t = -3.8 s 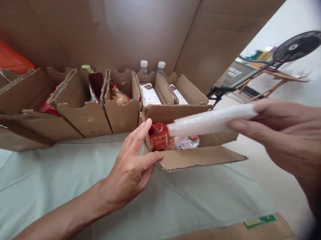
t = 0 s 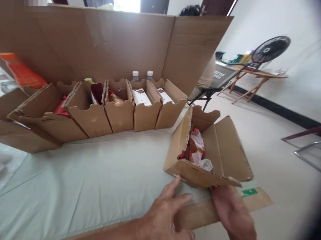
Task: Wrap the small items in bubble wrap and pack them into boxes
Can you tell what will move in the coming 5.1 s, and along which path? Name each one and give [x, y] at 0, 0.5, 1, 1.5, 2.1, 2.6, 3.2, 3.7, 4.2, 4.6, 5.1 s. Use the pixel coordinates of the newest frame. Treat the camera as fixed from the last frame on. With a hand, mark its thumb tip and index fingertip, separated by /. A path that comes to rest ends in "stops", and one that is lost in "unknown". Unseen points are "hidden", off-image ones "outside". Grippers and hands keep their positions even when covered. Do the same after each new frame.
cardboard box with red snack packets: [206, 152] [213, 145] [200, 111] [196, 104] [197, 104] [189, 99] stops
cardboard box with white carton: [169, 104] [169, 104] [169, 104] [169, 104] [169, 104] [167, 103] [178, 119] [175, 154] [158, 148] [133, 133] [135, 128]
left hand: outside/[195, 199] [187, 191]/[182, 153] [162, 198]/[170, 180] [166, 200]/[169, 180] [166, 204]/[170, 189] [158, 216]/[166, 213] unknown
right hand: [219, 186]/[208, 165] [202, 170]/[201, 165] [199, 129]/[198, 122] [187, 127]/[189, 121] [188, 128]/[192, 122] [168, 109]/[167, 103] [181, 131]/[177, 132] unknown

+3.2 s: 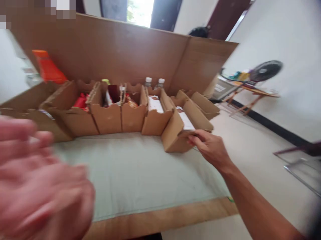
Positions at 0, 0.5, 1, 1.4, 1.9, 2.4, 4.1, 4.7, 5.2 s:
cardboard box with white carton: [186, 125] [183, 156] [168, 149] [146, 135] [149, 132] [143, 133] [148, 129] stops
long bubble wrap strip: hidden outside outside outside outside outside outside outside [102, 185]

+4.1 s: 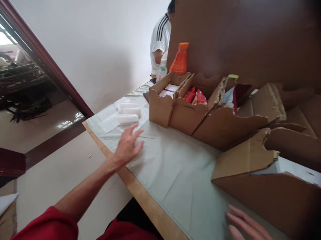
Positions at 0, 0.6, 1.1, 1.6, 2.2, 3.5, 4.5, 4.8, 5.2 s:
long bubble wrap strip: [128, 119] [134, 130] [197, 209] [239, 225] outside outside [185, 202] [187, 198] [188, 183]
left hand: [141, 142]/[145, 132] [123, 131]/[125, 129] [185, 195]/[189, 194] [207, 215]/[223, 182] [183, 178]/[176, 177] [190, 184]/[190, 179] [182, 158]/[194, 153] [155, 227]/[182, 212] [166, 192]/[172, 171]

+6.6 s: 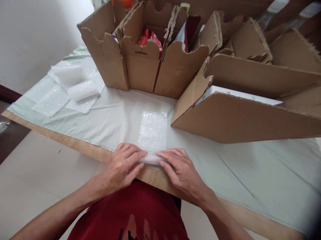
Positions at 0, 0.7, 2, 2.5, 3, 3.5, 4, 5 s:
cardboard box with white carton: [245, 103] [245, 103] [245, 103] [258, 108] [259, 107] [273, 104] [255, 116] [279, 159]
long bubble wrap strip: [152, 141] [151, 142] outside [222, 86] [206, 90] [201, 95] stops
left hand: [142, 159]/[148, 152] [140, 145]/[145, 138] [204, 125]/[231, 88] [208, 126]/[228, 96] [202, 128]/[228, 91] [198, 126]/[197, 86] [212, 136]/[205, 99] [211, 210]/[238, 178]
right hand: [161, 158]/[155, 153] [165, 152]/[162, 143] unknown

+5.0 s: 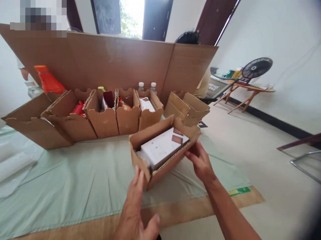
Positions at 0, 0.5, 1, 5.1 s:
cardboard box with white carton: [163, 151] [175, 136] [178, 127] [166, 111]
cardboard box with white carton: [149, 109] [149, 109] [149, 109] [145, 140]
left hand: [152, 216]/[142, 175] [182, 208]/[182, 169] [190, 178]/[191, 151] [115, 158]/[109, 137]
right hand: [184, 150]/[184, 137] [192, 123]/[185, 116] [195, 131]/[183, 131] [160, 151]/[160, 148]

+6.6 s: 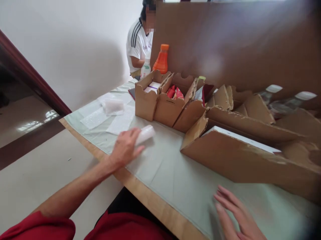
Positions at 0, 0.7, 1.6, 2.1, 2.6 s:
small bubble wrap roll: [143, 135] [163, 154] [134, 143] [105, 123] hidden
left hand: [138, 147]/[141, 135] [148, 149]/[147, 133] [131, 136]/[132, 127] [111, 102]/[111, 97] unknown

